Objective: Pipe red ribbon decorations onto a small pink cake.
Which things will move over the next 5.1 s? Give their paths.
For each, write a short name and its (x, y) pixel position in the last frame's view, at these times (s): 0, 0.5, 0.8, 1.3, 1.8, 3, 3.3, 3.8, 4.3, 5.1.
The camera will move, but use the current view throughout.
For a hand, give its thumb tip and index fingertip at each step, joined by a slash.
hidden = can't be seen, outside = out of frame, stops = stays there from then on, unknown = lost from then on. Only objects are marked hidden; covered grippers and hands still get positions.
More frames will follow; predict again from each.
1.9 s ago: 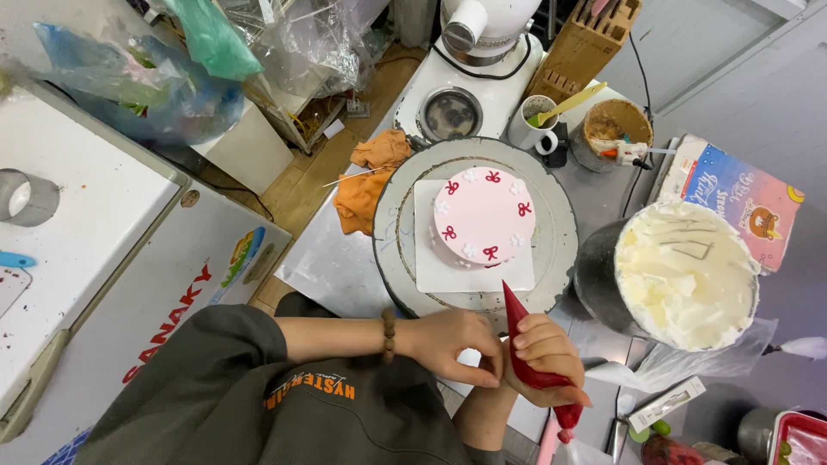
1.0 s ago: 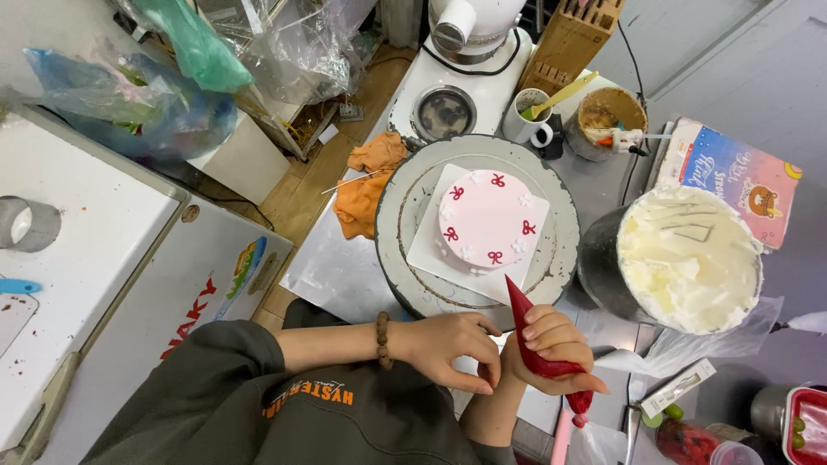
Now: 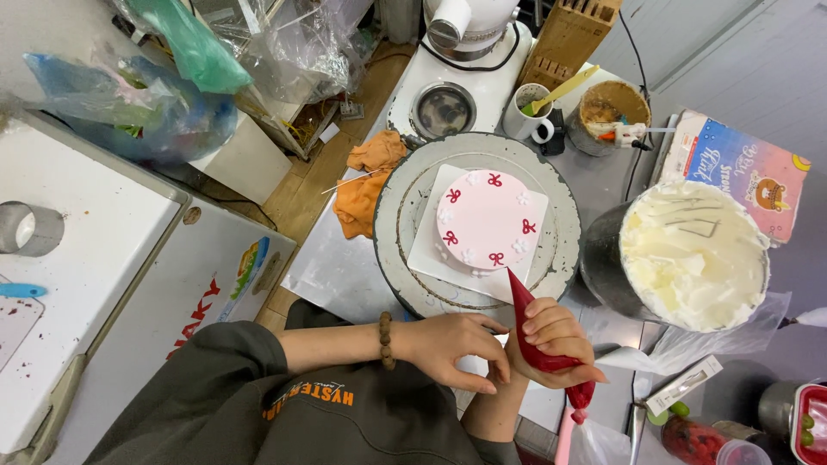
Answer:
red piping bag: (543, 346) (540, 347) (538, 352) (538, 354) (538, 355) (552, 375) (548, 366) (553, 358) (549, 354) (546, 354)
left hand: (489, 394)/(501, 384) (488, 394)/(499, 386) (487, 397)/(496, 388) (489, 400)/(496, 393) (489, 400)/(496, 392) (511, 403)/(507, 399) (504, 408)/(502, 402) stops
right hand: (607, 383)/(546, 348) (605, 383)/(543, 349) (604, 387)/(541, 354) (605, 389)/(538, 357) (604, 386)/(538, 355) (628, 409)/(569, 380) (624, 401)/(563, 369) (629, 395)/(567, 360) (627, 394)/(562, 358) (626, 391)/(560, 360)

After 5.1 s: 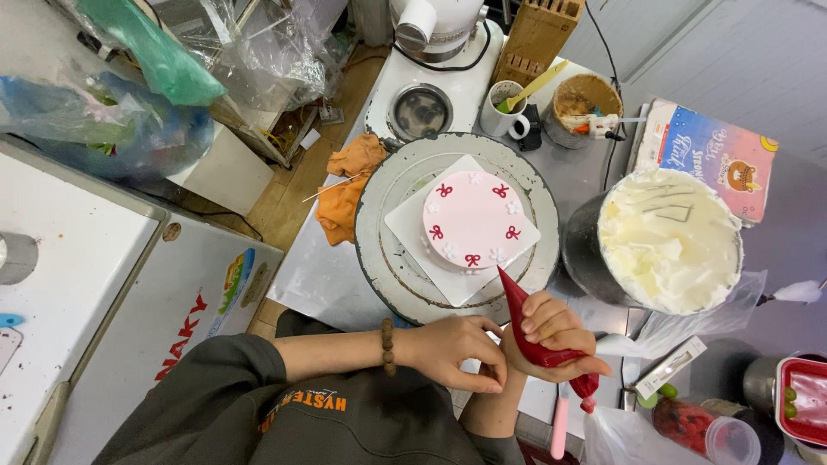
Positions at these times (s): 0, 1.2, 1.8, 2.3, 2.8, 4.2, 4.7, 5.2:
red piping bag: (535, 342) (533, 344) (534, 340) (560, 363) (544, 343) (538, 338) stops
left hand: (494, 392)/(493, 388) (494, 393)/(493, 389) (494, 393)/(494, 389) (522, 394)/(515, 393) (509, 381)/(506, 381) (508, 379)/(497, 379) stops
right hand: (614, 374)/(548, 347) (610, 373)/(544, 346) (611, 371)/(548, 342) (640, 396)/(581, 363) (622, 374)/(560, 343) (615, 366)/(553, 338) stops

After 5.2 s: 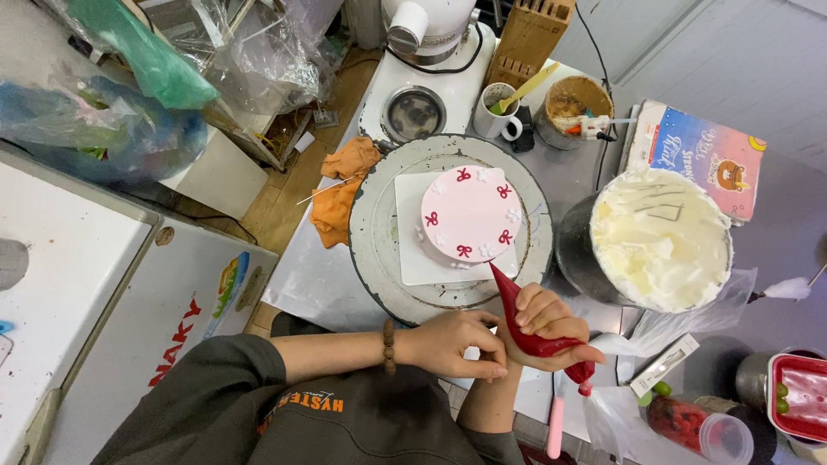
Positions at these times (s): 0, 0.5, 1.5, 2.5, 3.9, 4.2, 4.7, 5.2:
red piping bag: (529, 336) (530, 335) (549, 336) (535, 337) (528, 335) stops
right hand: (608, 361)/(544, 335) (607, 357)/(543, 336) (625, 357)/(567, 335) (607, 362)/(547, 335) (599, 365)/(534, 335) stops

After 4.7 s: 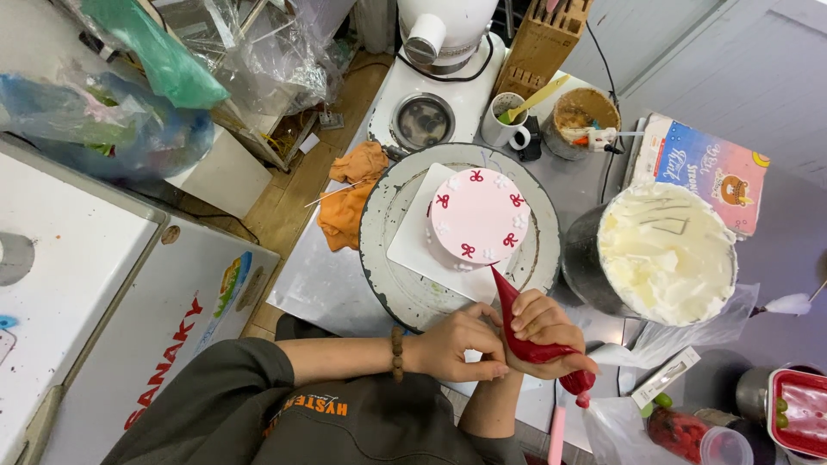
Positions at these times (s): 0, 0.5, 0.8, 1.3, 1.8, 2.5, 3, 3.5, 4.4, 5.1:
red piping bag: (529, 342) (529, 343) (530, 341) (561, 360) (535, 343) (528, 333) stops
left hand: (503, 373)/(492, 373) (503, 372)/(492, 373) (502, 373)/(492, 373) (526, 385)/(514, 386) (507, 373)/(496, 375) (505, 361)/(491, 364) stops
right hand: (601, 372)/(536, 342) (601, 373)/(538, 343) (601, 371)/(538, 341) (631, 398)/(576, 359) (606, 368)/(551, 344) (600, 355)/(541, 332) (602, 361)/(542, 333) (600, 363)/(537, 337) (598, 357)/(537, 333) (598, 353)/(540, 332)

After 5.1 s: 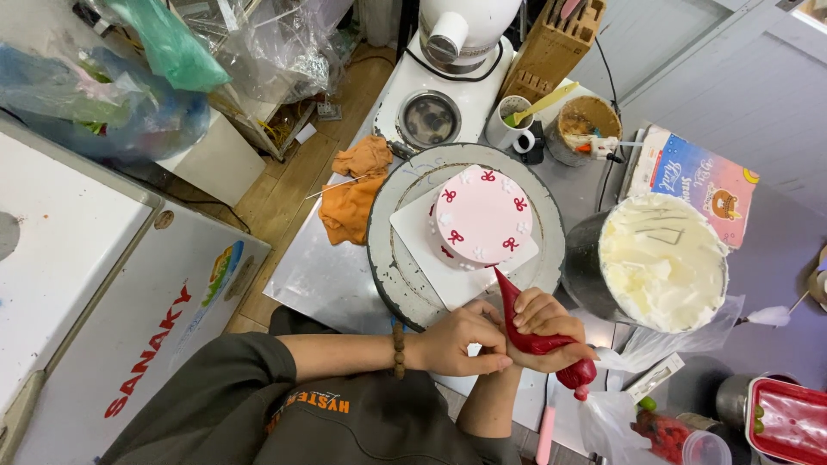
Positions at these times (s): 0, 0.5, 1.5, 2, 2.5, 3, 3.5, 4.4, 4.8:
red piping bag: (529, 337) (576, 380) (566, 415) (493, 414) (464, 402) (476, 425) (510, 433) (720, 358) (720, 358)
grey cake turntable: (467, 238) (467, 238) (460, 258) (461, 258) (459, 246) (488, 261) (474, 253) (484, 271) (491, 256)
pink cake on white board: (482, 218) (482, 218) (489, 234) (491, 230) (484, 215) (505, 230) (475, 216) (484, 231) (504, 222)
left hand: (506, 364)/(492, 366) (493, 371)/(499, 357) (391, 308)/(395, 283) (389, 337)/(402, 301) (389, 362)/(407, 319) (416, 378)/(426, 337) outside (459, 384)/(454, 362) (438, 315)/(424, 264)
right hand: (598, 357)/(540, 334) (646, 417)/(589, 384) (629, 445)/(572, 419) (502, 408)/(510, 397) (444, 397)/(451, 396) (468, 431)/(472, 425) (541, 444)/(533, 423) (671, 375)/(692, 355) (480, 346)/(527, 310)

